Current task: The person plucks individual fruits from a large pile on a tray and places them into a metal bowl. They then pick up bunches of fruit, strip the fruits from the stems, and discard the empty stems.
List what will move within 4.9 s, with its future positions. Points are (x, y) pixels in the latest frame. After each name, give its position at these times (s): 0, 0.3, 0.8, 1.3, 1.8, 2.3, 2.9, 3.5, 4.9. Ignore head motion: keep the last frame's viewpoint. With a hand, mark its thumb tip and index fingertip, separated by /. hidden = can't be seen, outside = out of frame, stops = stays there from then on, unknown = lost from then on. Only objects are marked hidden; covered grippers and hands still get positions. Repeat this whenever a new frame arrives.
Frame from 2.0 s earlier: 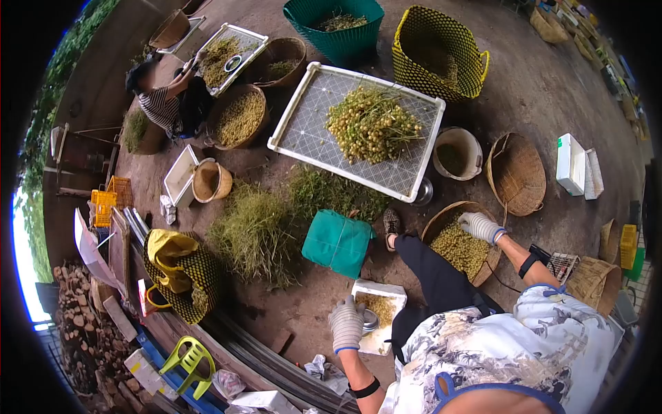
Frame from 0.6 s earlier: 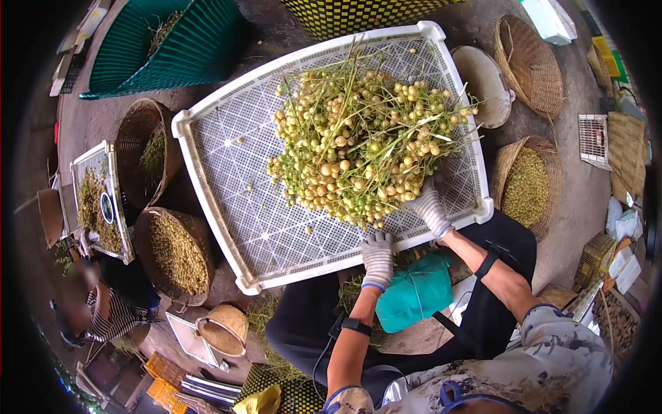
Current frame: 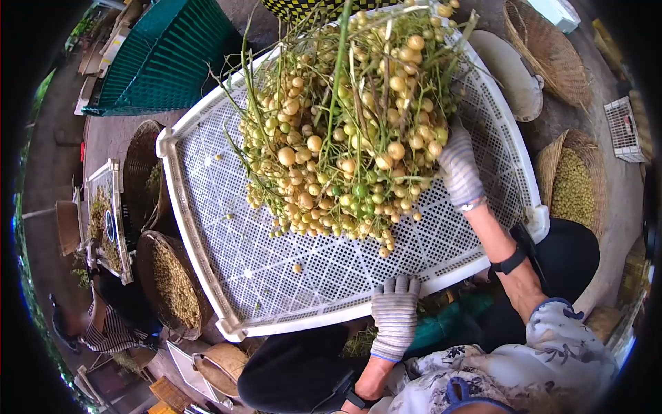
large pile of yellow fruit on stems: (346, 129) (339, 129) (330, 124) (338, 131) stops
round metal bowl: hidden hidden hidden hidden hidden (535, 155) (492, 152) (486, 171) (486, 171)
yellow-green fruit bunch: hidden hidden hidden hidden hidden (280, 208) (251, 288) (315, 302) (321, 285)
left hand: (411, 294)/(413, 281) (413, 294)/(420, 277) (430, 288)/(439, 267) (425, 290)/(439, 272) (427, 304)/(433, 276) (240, 190)/(220, 176) (186, 302)/(188, 297) (344, 326)/(334, 308) (339, 322)/(340, 320)
right hand: (455, 140)/(465, 131) (448, 126)/(450, 123) (439, 126)/(432, 106) (494, 179)/(500, 144) (506, 166)/(502, 167) (553, 166)/(560, 167) (535, 169)/(538, 163) (333, 297)/(326, 285) (325, 306)/(324, 307)

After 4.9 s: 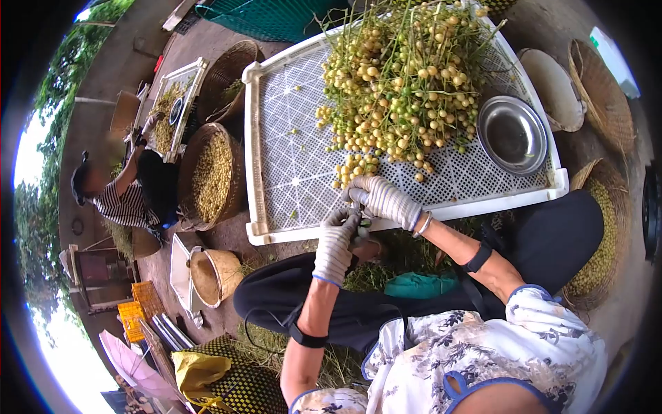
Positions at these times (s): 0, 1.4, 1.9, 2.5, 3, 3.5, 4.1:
yellow-green fruit bunch: (355, 174) (335, 169) (346, 172) (331, 167) (345, 167) (345, 166) (336, 162)
left hand: (356, 214)/(358, 214) (347, 189)/(347, 181) (342, 183)/(348, 181) (324, 181)/(331, 187) (344, 181)/(353, 189) (337, 180)/(341, 193) (336, 179)/(345, 183)
right hand: (351, 194)/(349, 198) (353, 175)/(356, 165) (348, 163)/(349, 167) (355, 162)/(359, 151) (347, 177)/(347, 156) (345, 173)/(351, 158) (341, 165)/(340, 146)

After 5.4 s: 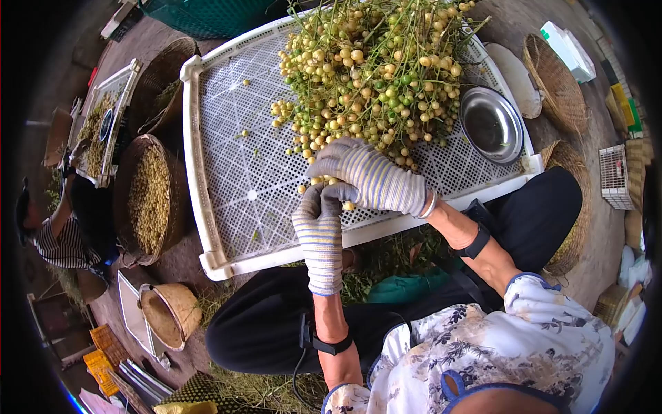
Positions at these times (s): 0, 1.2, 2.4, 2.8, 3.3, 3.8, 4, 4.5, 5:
yellow-green fruit bunch: (325, 182) (335, 177) (327, 184) (318, 179) (317, 179) (309, 178) stops
left hand: (330, 188)/(331, 186) (342, 190)/(334, 186) (318, 187)/(326, 192) (315, 186)/(317, 181) (315, 188)/(315, 181) (311, 191)/(313, 192) (297, 194)/(304, 193) (300, 190)/(310, 191) (302, 196)/(315, 188)
right hand: (323, 193)/(313, 171) (339, 157)/(329, 157) (340, 150)/(331, 152) (332, 179)/(323, 174) (344, 160)/(328, 167) (330, 175)/(327, 170) (335, 159)/(336, 152) (339, 152)/(331, 160) (334, 187)/(325, 181)

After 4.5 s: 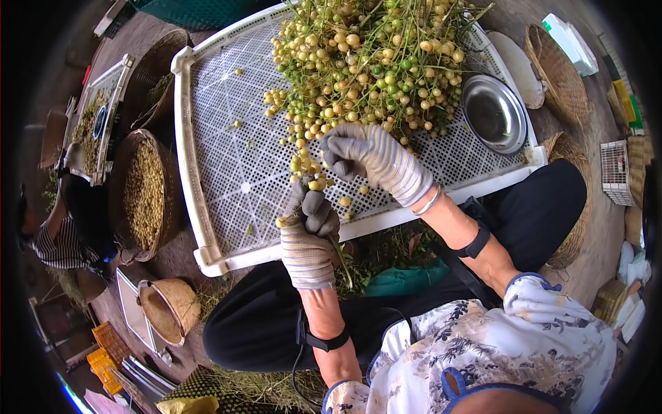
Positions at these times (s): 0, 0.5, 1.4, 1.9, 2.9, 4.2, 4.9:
yellow-green fruit bunch: (306, 174) (304, 171) (323, 179) (323, 181) (305, 192) (345, 198) (321, 195)
left hand: (293, 183)/(303, 183) (295, 189)/(308, 181) (322, 185)/(334, 180) (328, 184)/(331, 203) (314, 187)/(313, 183) (351, 201)/(355, 198) (313, 197)/(329, 206)
right hand: (334, 142)/(325, 150) (328, 179)/(319, 173) (329, 167)/(312, 158) (342, 164)/(328, 159) (335, 147)/(327, 150) (333, 179)/(329, 183) (353, 142)/(341, 157)

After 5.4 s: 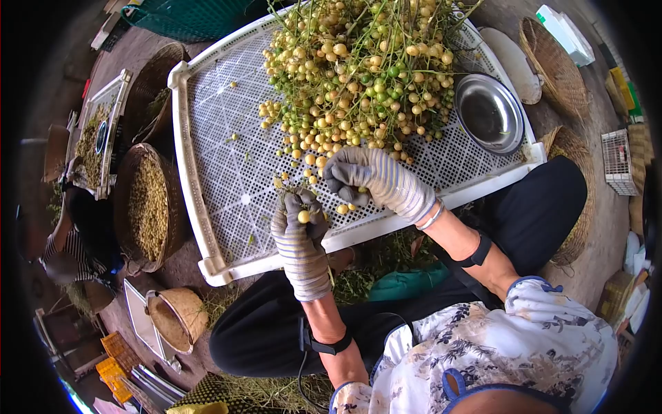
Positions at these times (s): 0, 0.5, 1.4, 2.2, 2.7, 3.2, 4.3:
yellow-green fruit bunch: (300, 202) (290, 205) (158, 111) (209, 259) hidden hidden hidden
long-stemmed yellow fruit bunch: hidden hidden (274, 111) (332, 163) (334, 158) (338, 149) (294, 167)
left hand: (291, 196)/(307, 202) (286, 198)/(280, 193) (200, 89)/(196, 95) (223, 238)/(214, 225) (323, 165)/(325, 171) (321, 156)/(323, 161) (298, 177)/(290, 170)
right hand: (337, 170)/(326, 176) (323, 193)/(317, 197) (360, 129)/(352, 99) (361, 135)/(341, 134) (343, 173)/(333, 150) (362, 172)/(341, 137) (349, 156)/(335, 150)

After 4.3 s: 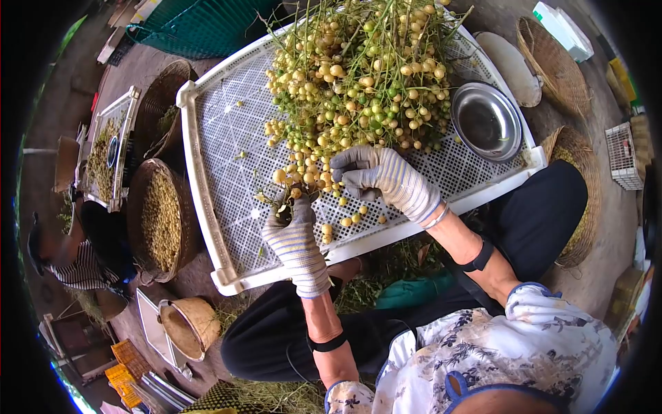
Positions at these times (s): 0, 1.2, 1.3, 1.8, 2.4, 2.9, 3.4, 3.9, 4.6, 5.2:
long-stemmed yellow fruit bunch: (298, 184) (300, 192) (300, 192) (284, 192) (320, 194) (327, 205) (328, 201) (310, 214) (313, 235) (274, 267)
left hand: (302, 194)/(294, 188) (306, 206)/(305, 197) (306, 202)/(305, 193) (293, 199)/(293, 191) (326, 205)/(324, 197) (336, 213)/(334, 204) (335, 218)/(334, 202) (331, 224)/(325, 227) (325, 246)/(323, 242) (287, 270)/(287, 256)
right hand: (348, 174)/(335, 167) (353, 152)/(340, 156) (347, 170)/(330, 167) (333, 183)/(325, 158) (339, 151)/(332, 139) (339, 190)/(330, 180) (345, 184)/(333, 181) (367, 175)/(341, 172) (334, 243)/(326, 228) (344, 199)/(331, 194)

